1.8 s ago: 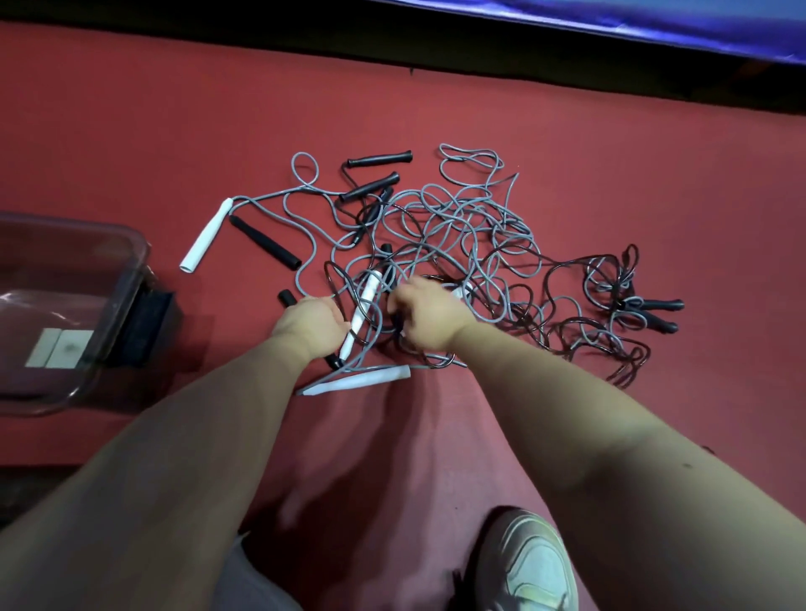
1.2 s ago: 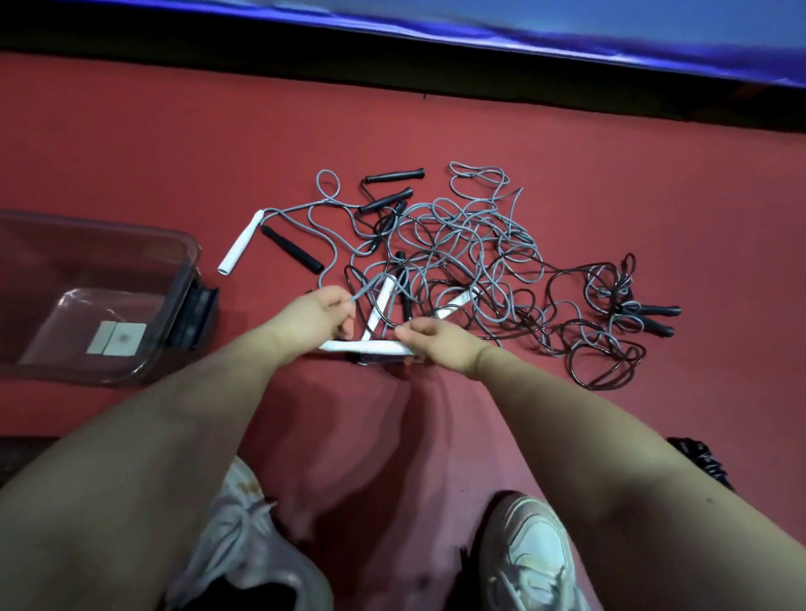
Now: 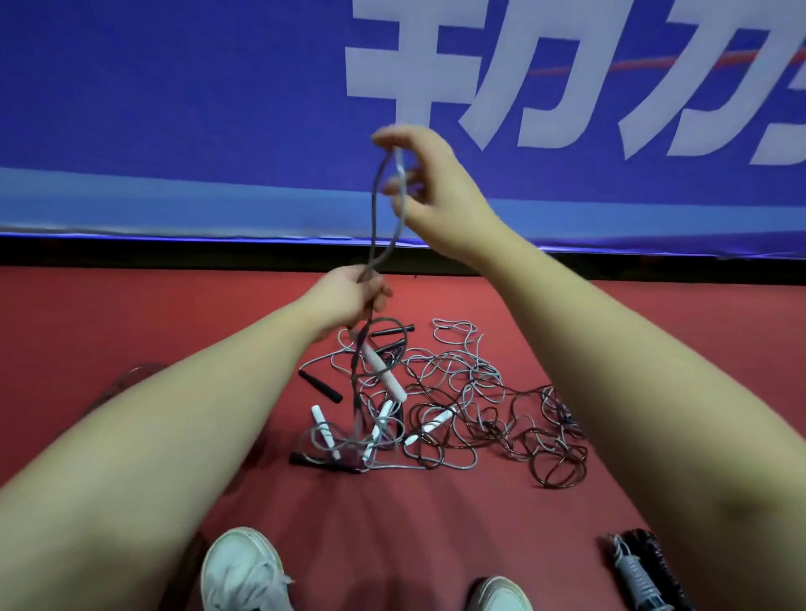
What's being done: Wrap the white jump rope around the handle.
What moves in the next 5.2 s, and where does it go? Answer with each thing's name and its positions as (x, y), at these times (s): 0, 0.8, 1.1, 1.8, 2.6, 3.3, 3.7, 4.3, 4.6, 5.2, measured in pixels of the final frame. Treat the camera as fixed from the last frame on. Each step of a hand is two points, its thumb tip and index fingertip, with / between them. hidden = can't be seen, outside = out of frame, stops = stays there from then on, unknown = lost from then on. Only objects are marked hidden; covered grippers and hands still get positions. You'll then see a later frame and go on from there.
white-handled jump rope with gray cord: (380, 365) (326, 350) (299, 457) (358, 445) (347, 381) (385, 339) (403, 359) (374, 328) (376, 283) (393, 353)
left hand: (377, 283)/(388, 297) (336, 270)/(337, 295) (337, 390)/(345, 401) (365, 404)/(360, 412) (363, 358)/(357, 368) (434, 301)/(434, 309) (435, 314)/(435, 325) (384, 271)/(391, 276) (371, 218)/(381, 224) (417, 299)/(426, 307)
right hand: (402, 196)/(375, 142) (447, 337)/(438, 350) (514, 363)/(517, 353) (359, 465)/(382, 455) (381, 372)/(379, 368) (436, 293)/(450, 262) (434, 306)/(428, 254) (509, 309)/(505, 326) (511, 329)/(502, 335) (435, 294)/(414, 322)

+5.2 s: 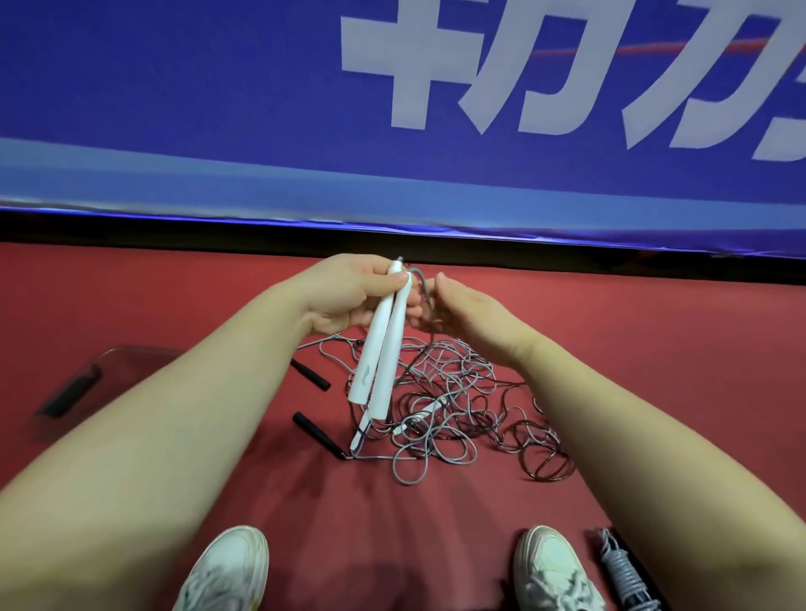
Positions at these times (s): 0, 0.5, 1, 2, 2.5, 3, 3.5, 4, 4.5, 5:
white-handled jump rope with gray cord: (382, 338) (362, 357) (410, 317) (383, 281) (382, 265) (383, 262) (378, 350) (398, 342) (394, 343) (391, 344)
left hand: (409, 280)/(418, 288) (401, 299)/(411, 311) (409, 290)/(416, 258) (348, 251)/(358, 237) (342, 240)/(346, 221) (336, 240)/(339, 225) (379, 332)/(385, 315) (404, 335)/(421, 342) (403, 334)/(428, 328) (400, 336)/(423, 332)
right hand: (428, 276)/(405, 305) (425, 284)/(402, 316) (422, 243)/(428, 276) (421, 301)/(416, 308) (428, 277)/(417, 275) (433, 264)/(419, 274) (411, 306)/(409, 310) (414, 290)/(413, 257) (411, 288)/(412, 258) (414, 281)/(424, 282)

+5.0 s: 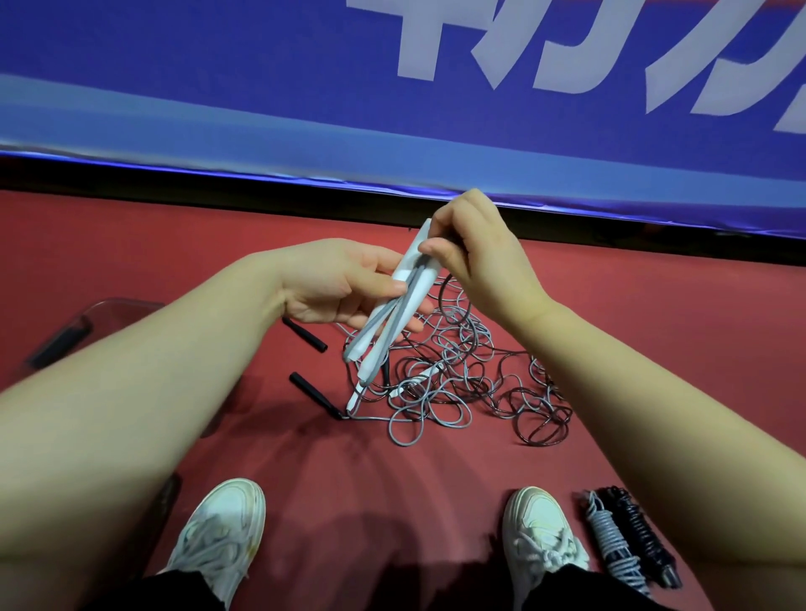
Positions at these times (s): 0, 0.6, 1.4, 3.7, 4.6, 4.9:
white-handled jump rope with gray cord: (397, 300) (403, 302) (405, 308) (391, 331) (406, 341) (397, 339)
left hand: (407, 292)/(431, 289) (421, 302)/(428, 298) (420, 316)/(431, 310) (409, 347)/(407, 348) (431, 344)/(430, 344) (414, 352)/(418, 350)
right hand: (424, 233)/(433, 236) (439, 250)/(454, 239) (437, 290)/(443, 274) (432, 279)/(416, 276) (455, 298)/(445, 280) (448, 267)/(441, 271)

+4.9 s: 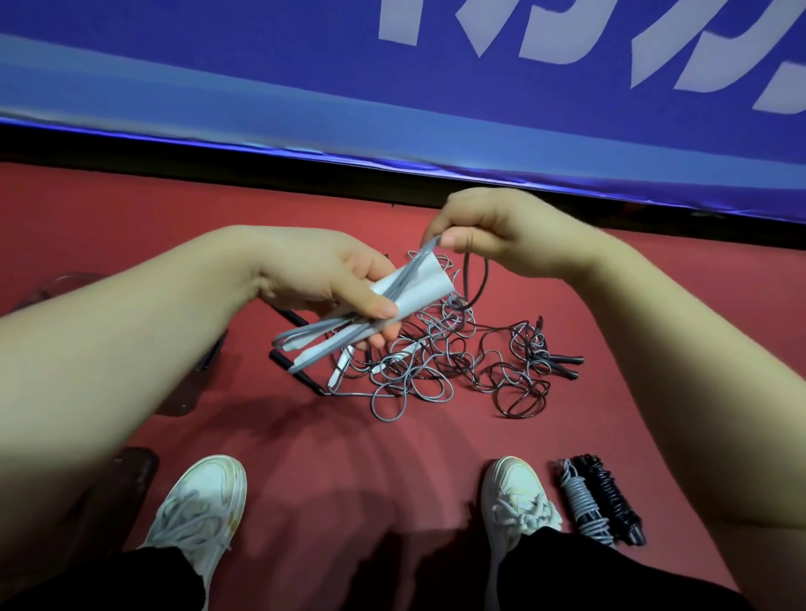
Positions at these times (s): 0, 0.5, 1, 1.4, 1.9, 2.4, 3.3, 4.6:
white-handled jump rope with gray cord: (375, 309) (342, 234) (348, 225) (401, 293) (454, 324) (396, 225) (370, 172) (326, 158)
left hand: (391, 321)/(396, 319) (365, 226)/(365, 226) (344, 230)/(341, 226) (371, 280)/(392, 285) (441, 321)/(514, 297) (422, 227)/(449, 185) (394, 138)/(407, 130) (339, 168)/(345, 148)
right hand: (428, 234)/(420, 240) (412, 228)/(396, 251) (384, 250)/(374, 265) (436, 245)/(447, 279) (461, 295)/(494, 303) (426, 241)/(417, 251) (478, 193)/(477, 203) (409, 205)/(392, 227)

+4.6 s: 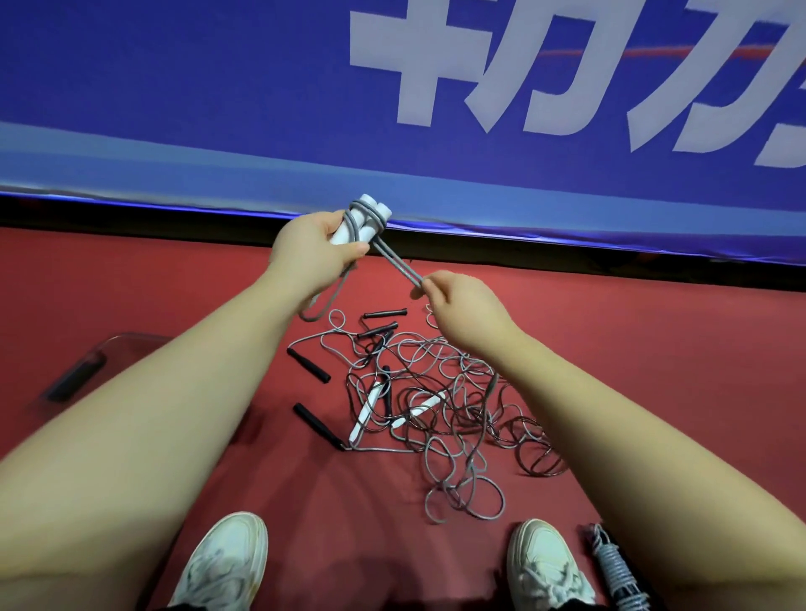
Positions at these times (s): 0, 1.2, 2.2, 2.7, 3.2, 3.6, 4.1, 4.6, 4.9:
white-handled jump rope with gray cord: (353, 239) (436, 372) (463, 293) (374, 264) (361, 252) (358, 237) (391, 251) (332, 173) (363, 203)
left hand: (364, 247)/(369, 230) (422, 383)/(408, 364) (468, 326)/(500, 256) (389, 266)/(393, 236) (372, 248)/(380, 219) (375, 232)/(383, 205) (409, 245)/(412, 219) (352, 158)/(355, 144) (379, 191)/(385, 169)
right hand: (425, 277)/(410, 295) (444, 339)/(462, 330) (462, 316)/(471, 328) (432, 286)/(427, 317) (423, 292)/(407, 307) (517, 275)/(511, 274) (418, 307)/(429, 273) (465, 302)/(447, 297) (380, 235)/(394, 238)

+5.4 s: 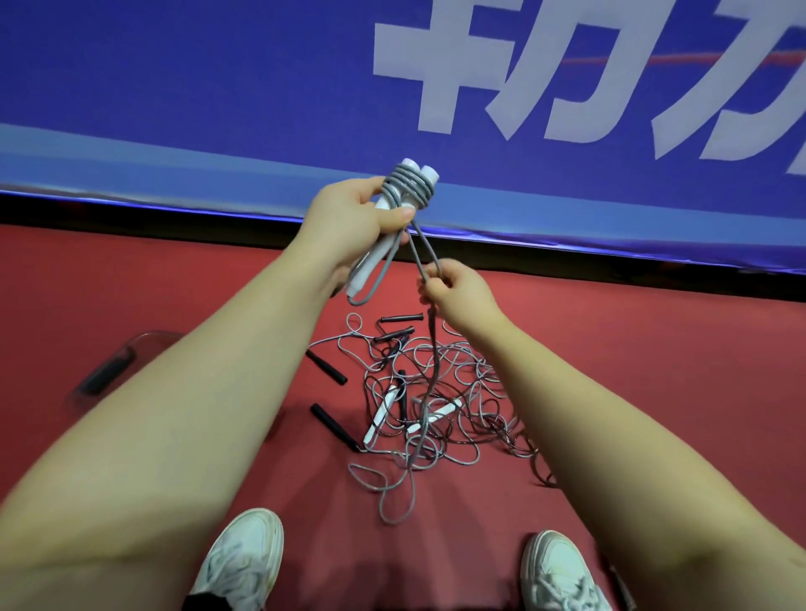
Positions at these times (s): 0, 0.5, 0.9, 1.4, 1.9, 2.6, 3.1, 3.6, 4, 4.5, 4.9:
white-handled jump rope with gray cord: (393, 224) (375, 175) (387, 204) (363, 212) (399, 255) (447, 355) (488, 315) (445, 269) (410, 257) (430, 235) (401, 210)
left hand: (406, 214)/(412, 195) (391, 158)/(394, 143) (401, 194)/(408, 173) (382, 209)/(383, 188) (397, 263)/(407, 222) (442, 369)/(444, 338) (508, 358)/(523, 296) (456, 274)/(447, 245) (423, 254)/(404, 231) (445, 232)/(428, 211) (419, 199)/(397, 182)
right hand: (429, 281)/(421, 282) (515, 352)/(503, 353) (418, 242)/(410, 253) (440, 279)/(421, 294) (431, 259)/(430, 292) (465, 303)/(481, 298) (498, 327)/(493, 335) (468, 272)/(464, 301) (450, 274)/(445, 292) (483, 308)/(482, 316) (497, 374)/(507, 373)

